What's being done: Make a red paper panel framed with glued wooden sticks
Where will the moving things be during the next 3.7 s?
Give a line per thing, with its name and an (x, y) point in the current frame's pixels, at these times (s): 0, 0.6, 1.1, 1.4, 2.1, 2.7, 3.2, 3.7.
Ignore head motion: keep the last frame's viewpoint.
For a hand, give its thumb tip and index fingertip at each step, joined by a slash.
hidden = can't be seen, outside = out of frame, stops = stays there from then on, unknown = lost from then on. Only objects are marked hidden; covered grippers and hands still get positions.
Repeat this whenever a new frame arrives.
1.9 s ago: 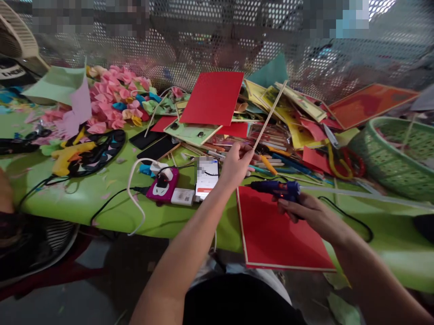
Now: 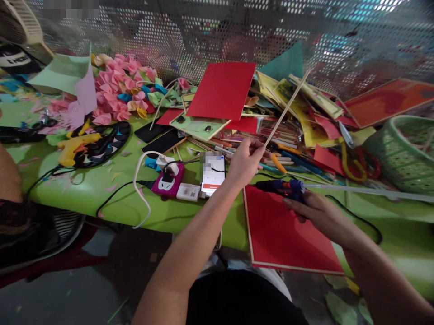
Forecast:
blue hot glue gun: (286, 188) (288, 188) (288, 188) (297, 190) (294, 190) (300, 191) (306, 191) (302, 191)
right hand: (281, 198)/(294, 212) (282, 198)/(294, 210) (284, 198)/(296, 211) (292, 201)/(302, 214) (288, 199)/(302, 214) (294, 201)/(306, 215) (300, 202)/(316, 220) (297, 202)/(313, 219)

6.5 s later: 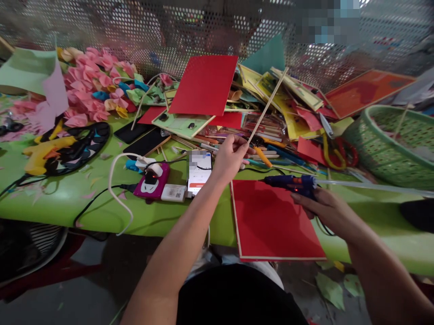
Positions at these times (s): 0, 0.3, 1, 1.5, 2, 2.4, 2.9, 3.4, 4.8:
blue hot glue gun: (296, 184) (303, 185) (303, 185) (304, 185) (310, 186) (315, 187) (312, 187) (313, 186) (320, 187)
right hand: (290, 194)/(306, 209) (296, 195)/(318, 213) (297, 195)/(316, 212) (298, 195)/(318, 213) (302, 195)/(322, 214) (309, 197)/(329, 218) (305, 198)/(326, 218) (306, 197)/(328, 217) (314, 197)/(319, 211)

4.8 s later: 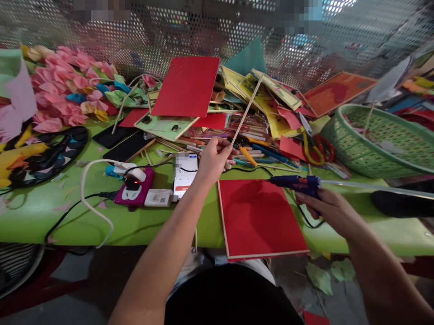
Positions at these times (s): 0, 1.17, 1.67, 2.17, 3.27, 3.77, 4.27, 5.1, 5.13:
blue hot glue gun: (301, 183) (304, 183) (313, 183) (314, 183) (313, 184) (316, 183) (318, 184) (310, 184) (310, 184)
right hand: (296, 193)/(301, 206) (298, 193)/(312, 210) (305, 193)/(315, 209) (306, 194)/(318, 210) (303, 194)/(321, 213) (305, 193)/(324, 213) (307, 194)/(326, 215) (300, 195)/(318, 214) (300, 195)/(318, 214)

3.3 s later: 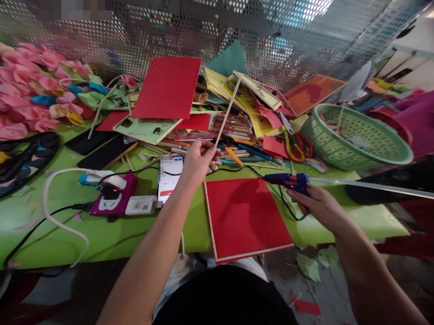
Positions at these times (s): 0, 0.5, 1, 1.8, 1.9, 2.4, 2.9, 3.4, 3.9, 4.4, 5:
thin wooden stick: (229, 111) (229, 111) (229, 111) (229, 112) (229, 112) (230, 111) (232, 112) (235, 107) (238, 112) (253, 162) (235, 184)
blue hot glue gun: (292, 181) (294, 181) (296, 182) (289, 182) (289, 182) (304, 180) (312, 178) (322, 177) stops
left hand: (215, 148)/(213, 149) (216, 148)/(212, 149) (215, 148)/(213, 149) (215, 148)/(213, 149) (215, 148)/(213, 149) (215, 148)/(213, 149) (217, 147)/(214, 148) (215, 146)/(212, 147) (216, 147)/(214, 149) (221, 167)/(221, 168) (218, 180)/(221, 184)
right hand: (286, 191)/(303, 208) (288, 190)/(305, 207) (289, 191)/(307, 209) (283, 192)/(300, 209) (284, 192)/(301, 209) (295, 189)/(300, 199) unknown

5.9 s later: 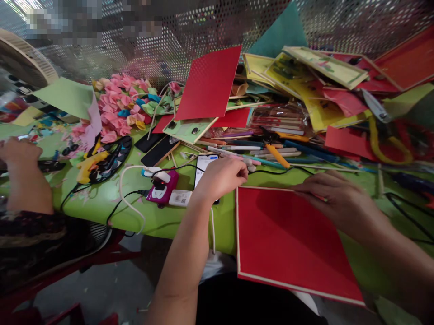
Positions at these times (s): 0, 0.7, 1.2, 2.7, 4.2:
left hand: (243, 179)/(245, 183) (238, 184)/(242, 186) (240, 183)/(240, 186) (241, 182)/(240, 185) (246, 158)/(245, 162)
right hand: (299, 192)/(289, 191) (301, 188)/(287, 187) (302, 186)/(291, 189) (327, 196)/(304, 191) (266, 197)/(251, 196)

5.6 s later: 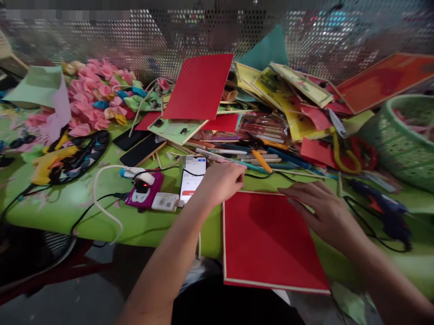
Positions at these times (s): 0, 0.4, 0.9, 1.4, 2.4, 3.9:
thin wooden stick: (259, 193) (261, 192) (262, 191) (267, 187) (251, 189) (255, 190)
left hand: (240, 183)/(240, 187) (245, 187)/(244, 189) (245, 187)/(243, 189) (244, 185)/(242, 188) (245, 154)/(237, 163) (247, 152)/(240, 163)
right hand: (292, 199)/(277, 191) (296, 201)/(281, 194) (296, 202)/(282, 195) (309, 194)/(294, 188) (267, 204)/(253, 198) (250, 202)/(230, 193)

